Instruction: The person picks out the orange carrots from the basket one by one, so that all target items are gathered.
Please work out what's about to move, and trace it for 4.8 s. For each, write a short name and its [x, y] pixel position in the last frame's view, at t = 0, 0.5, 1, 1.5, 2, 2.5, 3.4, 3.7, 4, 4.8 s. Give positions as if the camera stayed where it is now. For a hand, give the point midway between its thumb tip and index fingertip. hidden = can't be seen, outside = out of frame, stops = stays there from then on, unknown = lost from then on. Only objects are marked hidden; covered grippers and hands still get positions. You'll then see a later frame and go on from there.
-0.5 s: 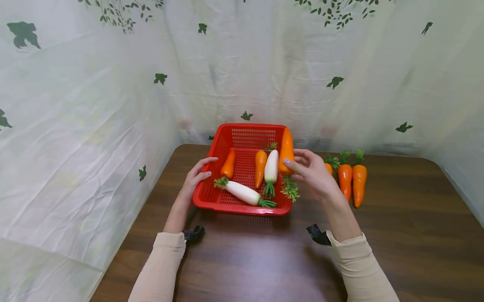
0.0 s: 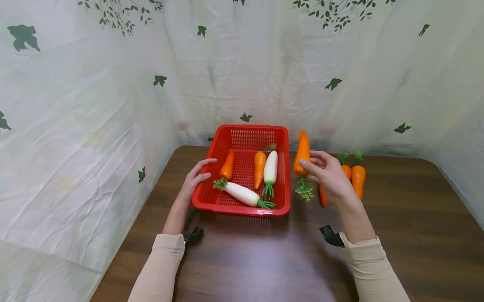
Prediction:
orange carrot with green leaves: [302, 154] [337, 163] [368, 162] [384, 175] [377, 184] [372, 184] [376, 188] stops
right hand: [297, 156] [329, 162] [359, 164] [379, 177] [374, 184] [371, 181] [345, 157] [321, 152] [308, 154] [281, 141]

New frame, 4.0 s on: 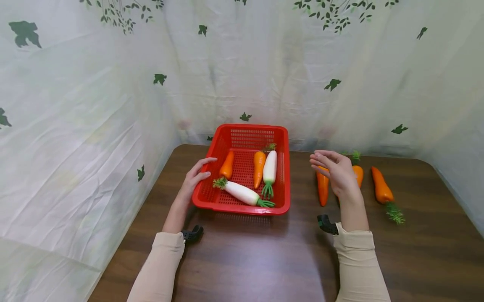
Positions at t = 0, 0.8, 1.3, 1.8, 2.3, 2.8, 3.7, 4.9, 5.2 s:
orange carrot with green leaves: [228, 165] [228, 165] [228, 165] [228, 165] [228, 165] [228, 165] [224, 162] [250, 152] [256, 155]
right hand: [308, 153] [281, 141] [264, 136] [248, 142] [232, 156] [223, 163] [220, 158] [242, 155] [250, 158]

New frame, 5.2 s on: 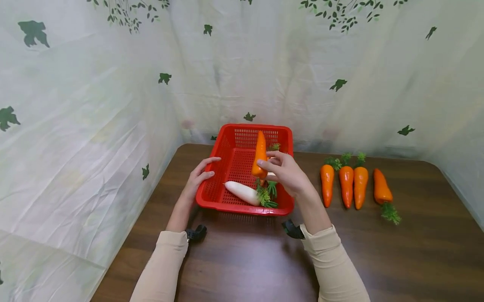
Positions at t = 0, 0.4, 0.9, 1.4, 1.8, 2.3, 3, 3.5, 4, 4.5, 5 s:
orange carrot with green leaves: [260, 155] [268, 154] [301, 153] [324, 152] [368, 155] [387, 158] [413, 173] [406, 185] [398, 189] stops
right hand: [254, 158] [261, 157] [293, 154] [319, 153] [359, 157] [377, 162] [406, 173] [399, 186] [401, 188] [401, 171] [365, 158]

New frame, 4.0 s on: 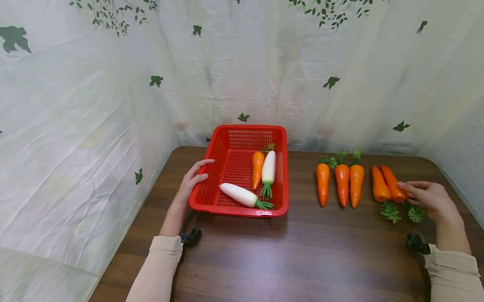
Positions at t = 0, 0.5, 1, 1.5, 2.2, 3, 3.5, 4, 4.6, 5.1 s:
orange carrot with green leaves: [257, 169] [257, 169] [257, 169] [257, 169] [257, 169] [257, 169] [257, 169] [242, 167] [226, 167] [222, 166]
right hand: [397, 185] [395, 168] [359, 155] [324, 152] [294, 148] [257, 138] [249, 145] [237, 157] [223, 162] [216, 165]

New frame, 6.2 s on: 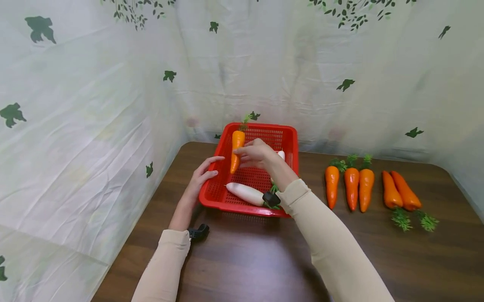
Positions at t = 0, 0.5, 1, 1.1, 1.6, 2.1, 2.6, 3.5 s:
orange carrot with green leaves: [237, 150] [250, 154] [268, 164] [268, 165] [278, 163] [307, 161] [325, 163] [368, 165]
right hand: [229, 151] [244, 153] [260, 164] [260, 165] [273, 161] [302, 160] [320, 161] [362, 166]

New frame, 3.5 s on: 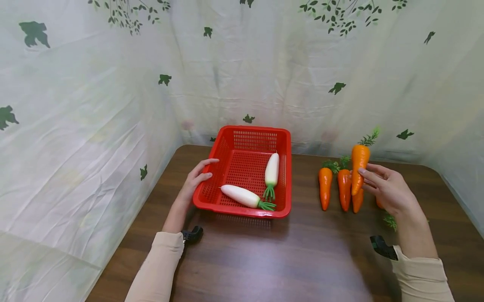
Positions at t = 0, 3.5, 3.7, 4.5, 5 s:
orange carrot with green leaves: [359, 166] hidden hidden hidden [410, 183]

